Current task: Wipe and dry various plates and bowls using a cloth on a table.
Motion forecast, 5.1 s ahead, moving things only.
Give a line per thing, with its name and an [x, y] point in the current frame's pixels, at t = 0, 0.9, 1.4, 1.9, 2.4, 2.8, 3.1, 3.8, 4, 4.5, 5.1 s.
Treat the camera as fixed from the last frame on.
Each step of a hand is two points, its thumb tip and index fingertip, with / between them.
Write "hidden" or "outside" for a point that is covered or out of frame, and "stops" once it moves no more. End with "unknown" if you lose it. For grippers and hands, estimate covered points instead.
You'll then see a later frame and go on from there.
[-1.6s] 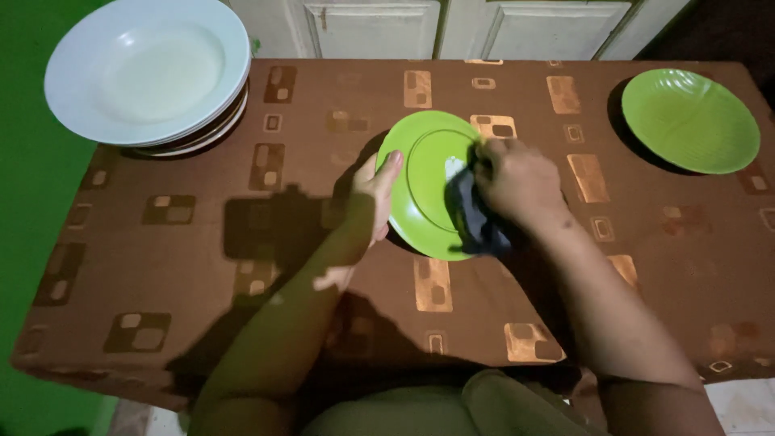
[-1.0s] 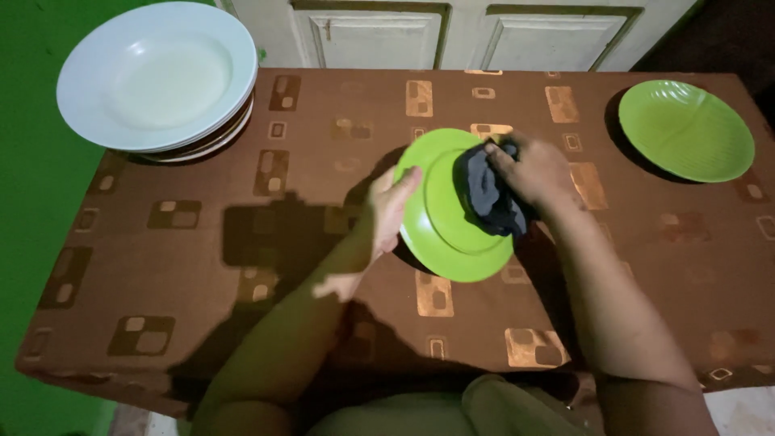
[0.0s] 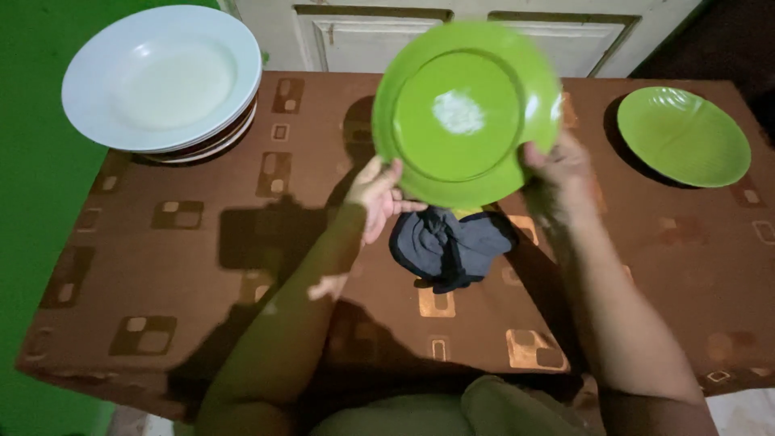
green plate: [466, 114] [683, 135] [682, 136] [688, 133] stops
yellow and grey cloth: [451, 246] [451, 246] [451, 246] [468, 201] [507, 148] [450, 167] [450, 171] [475, 221] [470, 221] [490, 181] [468, 204]
white deep plate: [161, 79] [161, 79] [176, 81] [349, 98] [446, 161] [468, 165] [466, 167] [469, 183] stops
left hand: [392, 162]/[404, 150] [227, 123]/[208, 112] [192, 131]/[199, 119] [319, 157]/[333, 152] [429, 201]/[427, 198] [421, 223]/[427, 213] [388, 184]/[379, 155] [423, 207]/[397, 153] [417, 213]/[399, 155] [415, 182]/[392, 166] [383, 152]/[375, 164]
right hand: [523, 140]/[526, 118] [649, 161]/[649, 151] [637, 167]/[642, 154] [486, 211]/[484, 184] [571, 129]/[565, 103] [448, 213]/[451, 173] [463, 195]/[467, 187] [503, 161]/[522, 162] [489, 192]/[489, 174] [465, 184]/[487, 149] [479, 250]/[466, 233]

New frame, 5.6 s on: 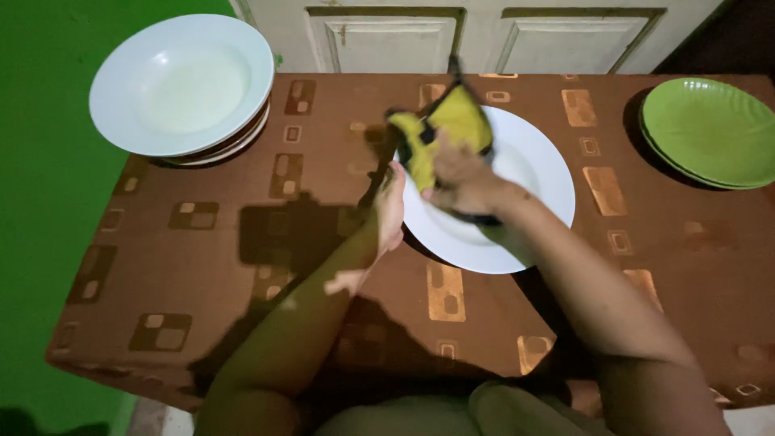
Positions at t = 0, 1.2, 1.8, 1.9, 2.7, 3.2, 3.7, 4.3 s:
yellow and grey cloth: [446, 139] [465, 215] [443, 132] [433, 155] [433, 165] [535, 148] [462, 226] [666, 154]
white deep plate: [484, 189] [488, 198] [488, 197] [488, 194] [491, 203] [498, 202] [499, 209] [526, 171]
left hand: [392, 157]/[394, 161] [406, 166]/[406, 152] [400, 165]/[399, 158] [398, 161]/[396, 159] [409, 160]/[410, 166] [449, 219]/[433, 163] [417, 172]/[412, 170] [403, 171]/[415, 141]
right hand: [425, 203]/[430, 163] [465, 259]/[454, 235] [418, 202]/[430, 159] [415, 219]/[414, 181] [418, 225]/[422, 190] [518, 190]/[520, 150] [468, 297]/[455, 240] [634, 230]/[663, 198]

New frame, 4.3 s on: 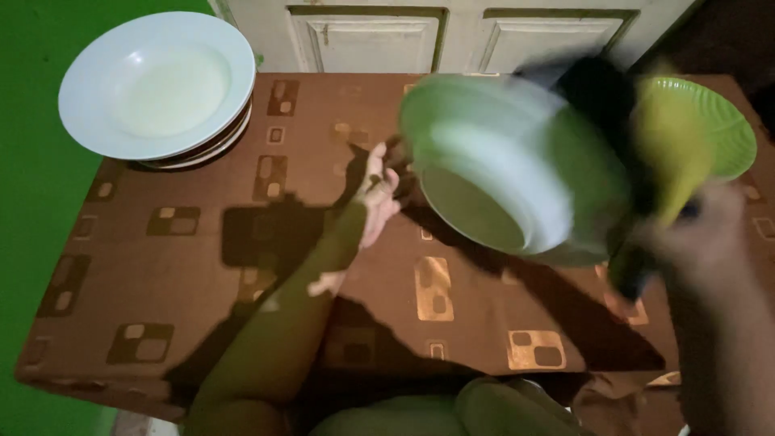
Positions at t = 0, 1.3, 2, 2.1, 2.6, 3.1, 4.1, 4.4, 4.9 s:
yellow and grey cloth: [648, 151] [439, 239] [391, 159] [398, 177] [464, 173] [447, 222] [426, 242] [486, 195] [415, 153]
white deep plate: [515, 170] [444, 184] [442, 209] [444, 204] [444, 206] [443, 204] [451, 202] [449, 207] [442, 216]
left hand: [393, 171]/[403, 140] [376, 151]/[380, 160] [329, 154]/[359, 164] [328, 148]/[378, 161] [391, 148]/[395, 163] [367, 150]/[367, 163] [378, 156]/[382, 161] [389, 158]/[384, 155] [375, 176]/[371, 180]
right hand: [619, 225]/[646, 194] [451, 289]/[450, 271] [379, 201]/[393, 177] [378, 234]/[377, 207] [470, 209]/[459, 176] [467, 260]/[444, 232] [431, 300]/[411, 273] [498, 248]/[480, 204] [419, 168]/[408, 158]

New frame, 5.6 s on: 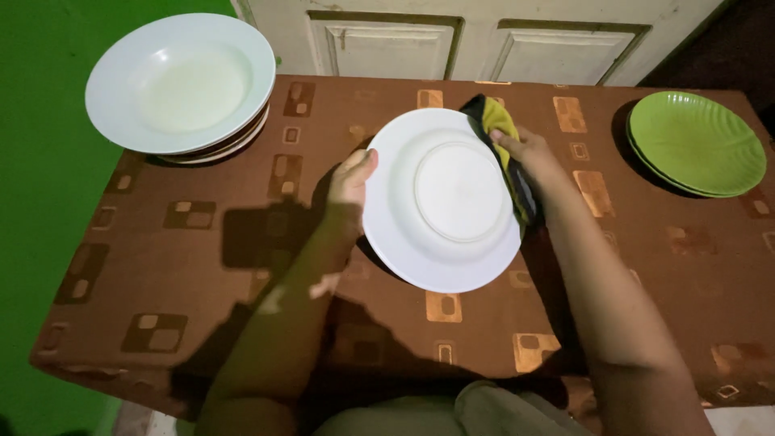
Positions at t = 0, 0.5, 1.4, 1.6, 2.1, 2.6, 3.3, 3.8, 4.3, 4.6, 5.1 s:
yellow and grey cloth: [503, 148] [490, 180] [528, 186] [528, 186] [528, 186] [528, 186] [505, 177] [477, 170] [457, 189] [504, 146] [461, 161]
white deep plate: [444, 200] [389, 132] [684, 76] [722, 107] [710, 133] [724, 131] stops
white deep plate: [180, 84] [180, 84] [180, 84] [180, 84] [195, 83] [403, 107] [471, 165] [474, 164] [483, 169] [487, 170] [482, 175]
left hand: [375, 148]/[387, 152] [300, 132]/[316, 130] [279, 122]/[245, 97] [250, 128]/[222, 112] [216, 137]/[225, 117] [354, 151]/[347, 138] [424, 219]/[438, 209] [419, 162]/[403, 161] [443, 184]/[439, 190] [448, 211]/[415, 149] [435, 222]/[435, 191]
right hand: [483, 133]/[491, 133] [470, 154]/[476, 153] [622, 97]/[637, 96] [666, 131]/[668, 119] [645, 156]/[649, 145] [537, 147]/[559, 117] [535, 135]/[534, 114] [422, 207]/[425, 180] [421, 193]/[409, 149] [462, 150]/[474, 113] [428, 175]/[418, 135]

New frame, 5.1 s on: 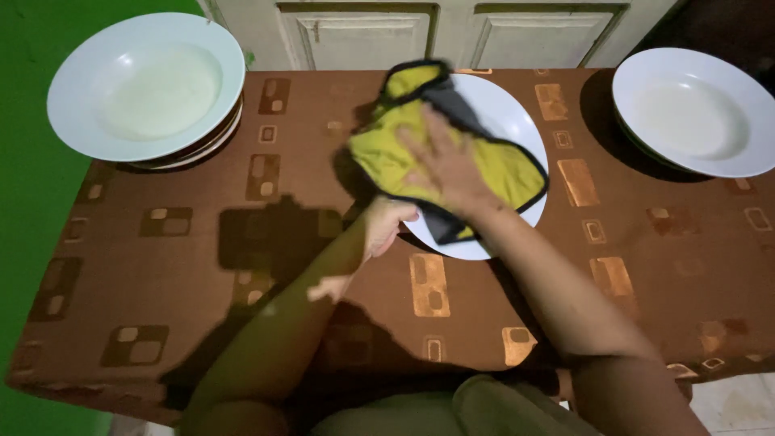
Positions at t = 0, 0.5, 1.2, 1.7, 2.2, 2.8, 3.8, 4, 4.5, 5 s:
yellow and grey cloth: [442, 155] [479, 143] [495, 152] [508, 143] [457, 149] [449, 164] [448, 169] [408, 180] [458, 153] [434, 159]
white deep plate: [465, 167] [469, 177] [471, 176] [466, 175] [465, 179] [455, 169] [457, 196] [404, 151] [444, 178] [384, 139]
left hand: [420, 218]/[419, 185] [422, 221]/[421, 194] [422, 221]/[421, 179] [425, 210]/[417, 160] [416, 223]/[411, 191] [394, 154]/[391, 150] [374, 156]/[369, 158] [325, 136]/[334, 155] [376, 146]/[371, 144] [306, 137]/[310, 128]
right hand: [411, 171]/[398, 130] [451, 148]/[442, 121] [477, 142]/[464, 107] [490, 133]/[488, 97] [405, 169]/[388, 131] [395, 196]/[403, 147] [398, 182]/[389, 139] [387, 237]/[370, 184] [418, 177]/[426, 123] [431, 184]/[427, 133]

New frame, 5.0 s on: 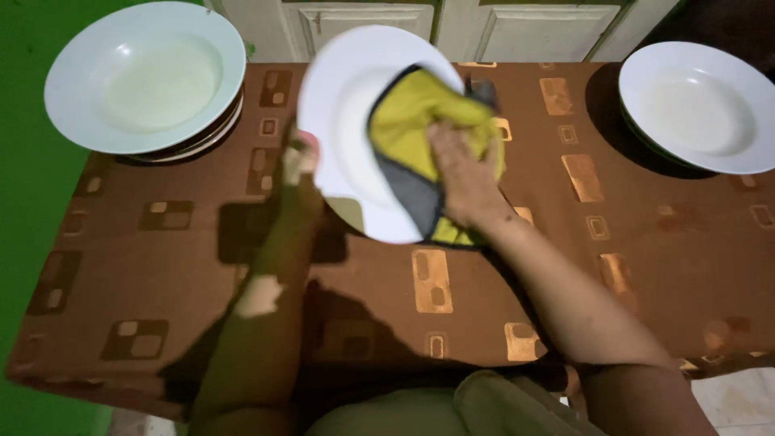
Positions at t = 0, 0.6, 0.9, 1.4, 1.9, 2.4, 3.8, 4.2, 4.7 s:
yellow and grey cloth: [436, 155] [438, 188] [420, 194] [545, 123] [619, 107] [435, 156] [429, 168] [472, 154] [449, 178]
white deep plate: [385, 133] [445, 182] [415, 171] [431, 128] [449, 173] [442, 187] [444, 178] [443, 183] [444, 191]
left hand: [306, 130]/[310, 122] [352, 142]/[369, 157] [311, 135]/[360, 133] [340, 134]/[356, 133] [349, 134]/[369, 154] [371, 131]/[389, 141] [356, 167]/[374, 172] [371, 149]/[382, 148] [371, 159]/[378, 145]
right hand: [432, 180]/[429, 128] [378, 254]/[367, 179] [405, 242]/[374, 200] [545, 108]/[546, 103] [598, 101]/[605, 86] [388, 190]/[381, 144] [381, 200]/[368, 159] [474, 155]/[466, 113] [407, 196]/[398, 138]

